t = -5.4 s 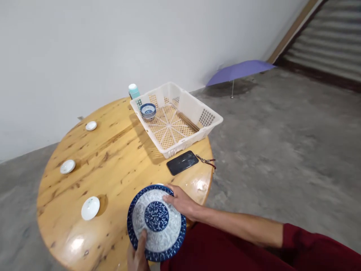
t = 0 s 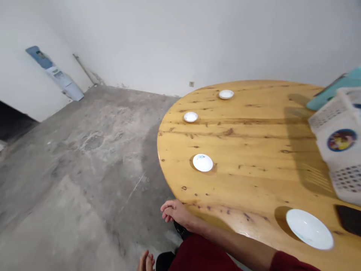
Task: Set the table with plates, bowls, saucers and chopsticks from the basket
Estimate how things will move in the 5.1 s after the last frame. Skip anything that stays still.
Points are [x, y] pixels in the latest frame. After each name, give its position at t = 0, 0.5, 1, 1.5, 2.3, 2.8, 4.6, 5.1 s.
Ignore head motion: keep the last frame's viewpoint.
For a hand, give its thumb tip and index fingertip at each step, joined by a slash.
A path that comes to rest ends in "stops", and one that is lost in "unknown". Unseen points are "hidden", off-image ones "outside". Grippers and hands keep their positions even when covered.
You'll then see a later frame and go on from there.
small white saucer: [226, 94] [226, 94] [226, 94] [226, 94] [226, 94] [226, 94] [193, 122] [196, 122]
right hand: [164, 213]/[162, 213] [152, 180]/[150, 179] [140, 153]/[139, 152] [149, 125]/[148, 123] [167, 112]/[168, 117] [165, 121]/[165, 126] [193, 115]/[197, 120] [192, 115]/[192, 116]

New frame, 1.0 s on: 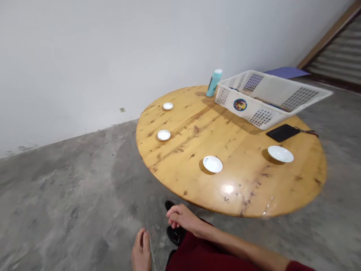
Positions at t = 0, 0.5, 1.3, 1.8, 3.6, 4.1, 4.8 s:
small white saucer: [168, 106] [168, 106] [168, 106] [168, 106] [167, 139] [168, 138] [178, 186]
left hand: [146, 231]/[146, 229] [126, 183]/[127, 187] [149, 115]/[149, 120] unknown
right hand: [171, 218]/[167, 218] [141, 173]/[138, 173] [152, 146]/[153, 151] [156, 156]/[156, 161] [168, 135]/[173, 137] [168, 136]/[167, 136] [181, 190]/[182, 188]

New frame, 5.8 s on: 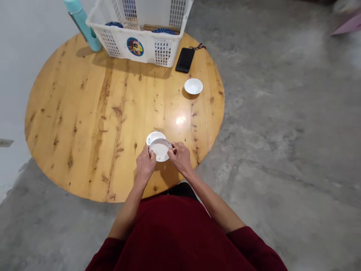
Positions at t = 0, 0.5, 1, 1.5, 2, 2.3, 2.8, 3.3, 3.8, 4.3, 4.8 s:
small white saucer: [161, 150] [154, 143] [152, 144] [156, 140] [188, 131] [192, 136] [195, 116] [192, 91] [189, 92] [189, 91] [187, 94]
left hand: [150, 152]/[151, 150] [147, 146]/[145, 142] [146, 144]/[142, 142] [153, 140]/[153, 144] [186, 128]/[178, 127] [190, 135]/[189, 136] [193, 113]/[194, 118] [190, 88]/[190, 91] [188, 90]/[185, 92] [188, 89]/[183, 91] [187, 88]/[183, 93]
right hand: [171, 150]/[167, 147] [164, 140]/[162, 140] [160, 139]/[159, 137] [165, 138]/[167, 139] [202, 122]/[195, 120] [204, 133]/[201, 134] [206, 110]/[203, 114] [201, 78]/[193, 80] [197, 80]/[190, 81] [197, 79]/[190, 81] [193, 85]/[191, 90]

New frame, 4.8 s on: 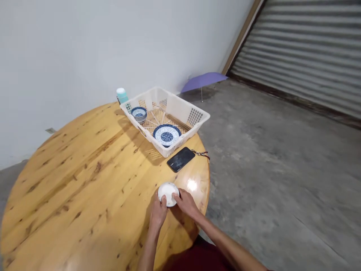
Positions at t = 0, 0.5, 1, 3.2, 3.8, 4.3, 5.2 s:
small white saucer: [168, 194] [173, 211] [199, 202] [156, 108] [156, 107] [156, 106] [159, 108]
left hand: [163, 195]/[162, 192] [170, 210]/[167, 207] unknown
right hand: [174, 193]/[173, 194] [180, 210]/[180, 209] [207, 197]/[201, 194] unknown

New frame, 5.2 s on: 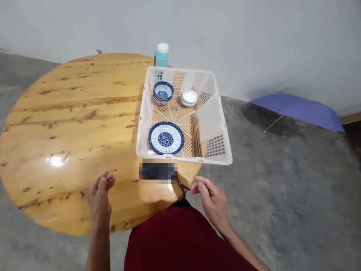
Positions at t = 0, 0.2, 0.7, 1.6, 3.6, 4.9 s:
blue and white patterned plate: [166, 139] [166, 139] [166, 139] [166, 139] [182, 122] outside
left hand: [106, 176]/[108, 174] [121, 185]/[123, 182] [125, 207]/[127, 202] [147, 169]/[146, 163] [163, 121]/[157, 121] outside
right hand: [200, 183]/[194, 180] [177, 202]/[170, 199] [165, 199]/[158, 198] [196, 170]/[187, 170] [198, 124]/[197, 125] unknown

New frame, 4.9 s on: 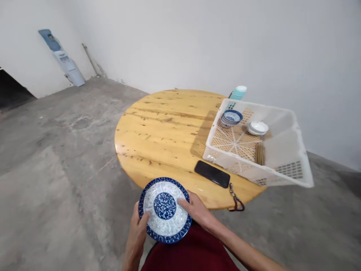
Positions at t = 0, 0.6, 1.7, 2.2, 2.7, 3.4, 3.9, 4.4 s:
blue and white patterned plate: [165, 209] [132, 203] [146, 141] [158, 124] [162, 120] [164, 118] [163, 115] [172, 119]
left hand: [149, 210]/[148, 200] [117, 205]/[118, 197] [140, 135]/[143, 134] [154, 119]/[156, 118] [159, 114]/[161, 115] [161, 112]/[162, 114] [159, 110]/[162, 110] [166, 111]/[170, 109]

